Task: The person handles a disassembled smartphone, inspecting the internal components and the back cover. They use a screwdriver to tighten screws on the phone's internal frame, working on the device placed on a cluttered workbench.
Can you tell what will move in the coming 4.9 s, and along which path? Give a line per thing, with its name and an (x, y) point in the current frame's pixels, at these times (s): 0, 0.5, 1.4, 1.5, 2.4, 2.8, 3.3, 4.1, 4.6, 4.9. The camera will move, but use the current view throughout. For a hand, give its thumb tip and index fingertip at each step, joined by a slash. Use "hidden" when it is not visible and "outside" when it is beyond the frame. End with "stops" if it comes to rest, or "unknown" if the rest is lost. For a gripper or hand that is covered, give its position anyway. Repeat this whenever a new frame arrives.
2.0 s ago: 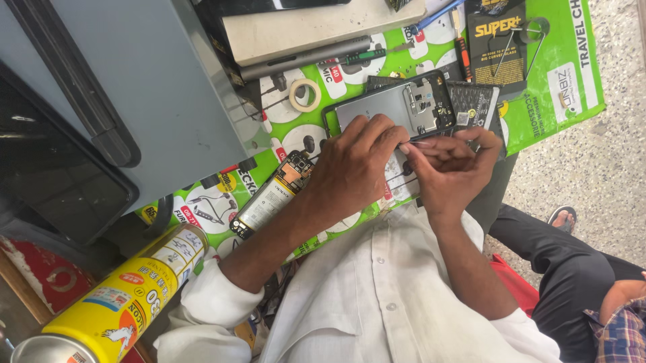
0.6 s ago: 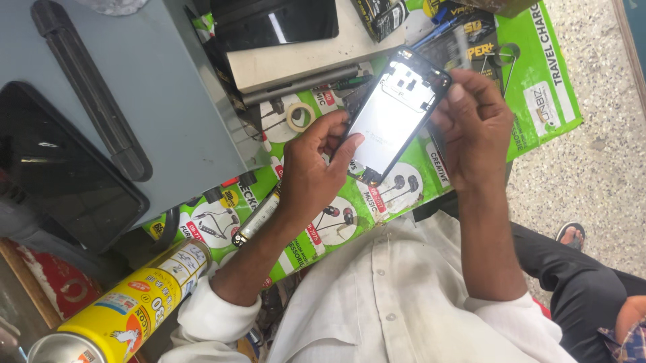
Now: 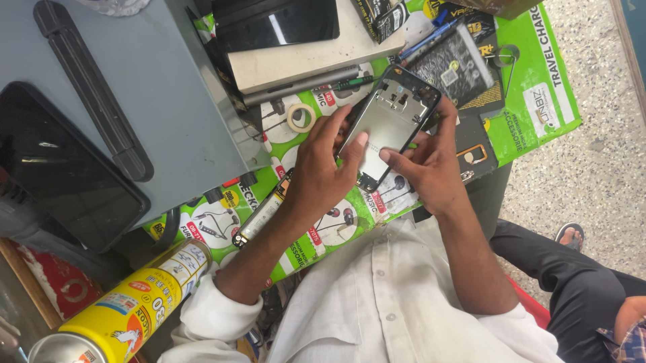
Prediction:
phone back housing frame with blue edge: (390, 126) (400, 123) (394, 104) (389, 113) (422, 121) (460, 92) outside (437, 4) (384, 12) (381, 13)
phone body with battery and screen: (262, 212) (262, 212) (280, 216) (273, 223) (285, 241) (350, 111) outside outside hidden hidden
left hand: (363, 138)/(349, 105) (367, 144)/(367, 138) (293, 255)/(258, 198) (279, 271)/(241, 209) (270, 248)/(254, 221) (300, 98)/(302, 89) outside (349, 29)/outside (322, 17)/outside (372, 33)/outside
right hand: (383, 154)/(428, 94) (407, 142)/(411, 117) (394, 164)/(437, 93) (391, 168)/(431, 98) (417, 178)/(453, 116) (448, 148)/(494, 87) (478, 92)/(537, 7) (412, 81)/(455, 32) (364, 81)/(401, 30) (364, 84)/(397, 30)

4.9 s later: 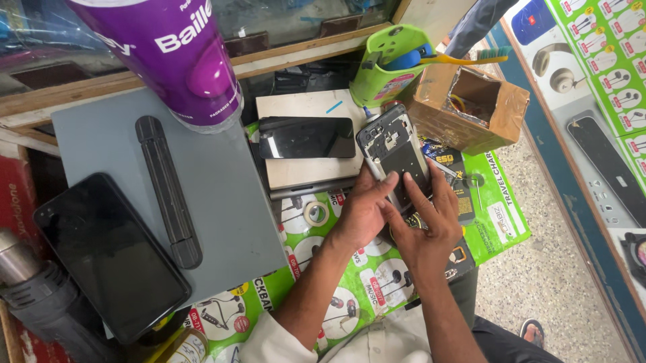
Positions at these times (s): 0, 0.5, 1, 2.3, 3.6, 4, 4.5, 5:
phone back housing frame with blue edge: (395, 159) (394, 159) (395, 161) (407, 205) (412, 217) (400, 196) (395, 200) (404, 201)
left hand: (389, 172)/(394, 141) (396, 174)/(397, 133) (399, 176)/(397, 133) (387, 166)/(406, 168) (400, 175)/(415, 180) (369, 160)/(388, 158) (360, 164)/(380, 163) (373, 171)/(395, 154)
right hand: (380, 204)/(408, 174) (435, 193)/(432, 177) (457, 197)/(433, 186) (431, 198)/(434, 180) (436, 185)/(431, 185) (429, 223)/(423, 212) (422, 236)/(419, 223) (440, 229)/(422, 228)

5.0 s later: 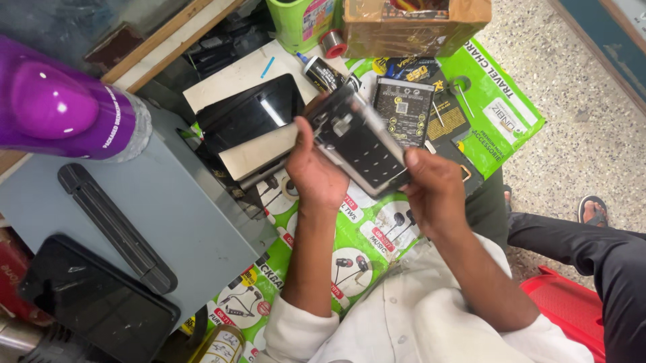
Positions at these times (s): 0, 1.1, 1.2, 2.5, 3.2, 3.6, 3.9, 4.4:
phone back housing frame with blue edge: (358, 139) (352, 134) (348, 129) (352, 122) (368, 133) (361, 129) (362, 138) (358, 137)
left hand: (301, 122)/(328, 91) (340, 142)/(329, 109) (349, 140)/(329, 111) (349, 124)/(344, 109) (349, 123)/(345, 109) (352, 121)/(342, 113) (349, 112)/(338, 108) (358, 111)/(342, 113)
right hand: (413, 153)/(395, 158) (389, 155)/(391, 137) (381, 156)/(385, 130) (360, 136)/(370, 109) (379, 141)/(396, 123) (393, 135)/(390, 121) (392, 126)/(381, 119) (384, 123)/(382, 114)

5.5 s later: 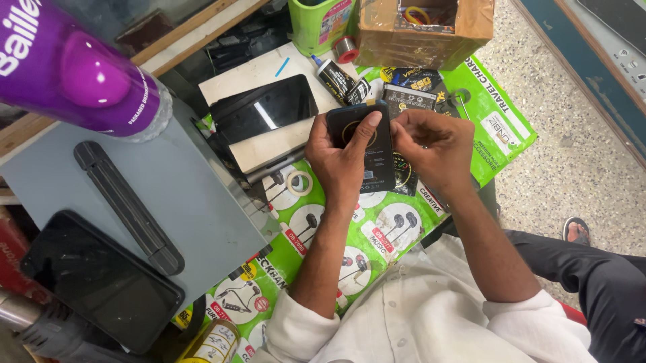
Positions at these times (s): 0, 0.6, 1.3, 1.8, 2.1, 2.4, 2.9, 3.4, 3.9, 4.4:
phone back housing frame with blue edge: (370, 144) (379, 149) (381, 165) (381, 165) (380, 160) (372, 153) (373, 150) (368, 143) (360, 142) (406, 130)
phone body with battery and screen: (361, 148) (368, 153) (370, 168) (370, 167) (370, 163) (365, 156) (364, 153) (362, 147) (352, 144) hidden
left hand: (374, 116)/(359, 116) (365, 117)/(359, 114) (374, 125)/(373, 121) (373, 123)/(373, 118) (364, 119)/(367, 118) (345, 113)/(354, 109) (345, 112)/(349, 109) (328, 117)/(338, 107) (344, 131)/(336, 112) (407, 165)/(406, 105)
right hand: (395, 127)/(395, 129) (401, 136)/(401, 121) (401, 150)/(399, 145) (400, 143)/(398, 141) (401, 148)/(405, 146) (430, 168)/(425, 165) (488, 128)/(496, 124) (514, 118)/(514, 104) (370, 169)/(376, 142) (419, 127)/(405, 125)

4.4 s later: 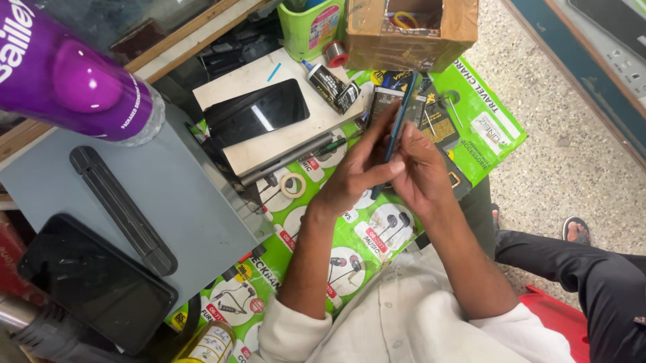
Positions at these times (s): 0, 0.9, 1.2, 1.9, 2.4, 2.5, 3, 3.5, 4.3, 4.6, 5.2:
phone back housing frame with blue edge: (397, 131) (378, 123) (373, 125) (370, 121) (372, 121) (372, 123) (375, 124) (361, 134) (361, 149) stops
left hand: (398, 164)/(396, 107) (396, 151)/(369, 81) (392, 151)/(363, 86) (381, 145)/(374, 89) (384, 149)/(373, 88) (382, 151)/(376, 89) (389, 153)/(372, 87) (387, 146)/(350, 84) (334, 160)/(351, 116) (329, 164)/(348, 126) (345, 163)/(352, 132)
right hand: (410, 128)/(396, 126) (408, 137)/(414, 123) (399, 136)/(403, 124) (399, 133)/(401, 121) (400, 135)/(406, 119) (403, 138)/(404, 121) (412, 140)/(414, 134) (496, 116)/(503, 121) (451, 132)/(453, 116) (361, 174)/(367, 145) (362, 170)/(372, 147)

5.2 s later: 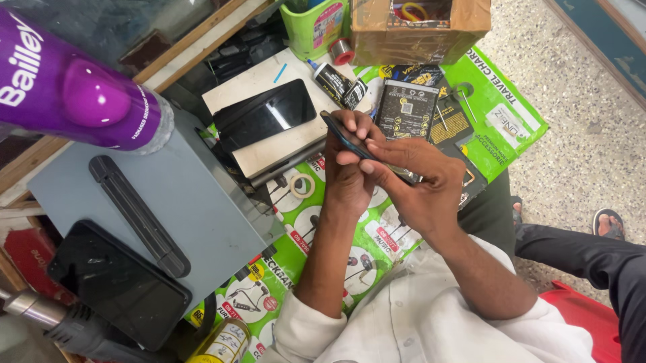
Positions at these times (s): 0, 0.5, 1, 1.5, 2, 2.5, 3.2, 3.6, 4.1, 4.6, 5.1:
phone body with battery and screen: hidden (349, 152) (369, 153) (358, 148) stops
left hand: (346, 162)/(355, 129) (308, 149)/(331, 119) (309, 125)/(354, 95) (307, 125)/(349, 106) (310, 124)/(351, 87) (316, 114)/(358, 86) (288, 113)/(361, 89) stops
right hand: (365, 168)/(374, 144) (357, 188)/(370, 136) (379, 196)/(392, 128) (373, 184)/(385, 123) (377, 181)/(387, 120) (377, 182)/(390, 120) (370, 182)/(393, 124) (365, 182)/(390, 125) (368, 183)/(394, 126) stops

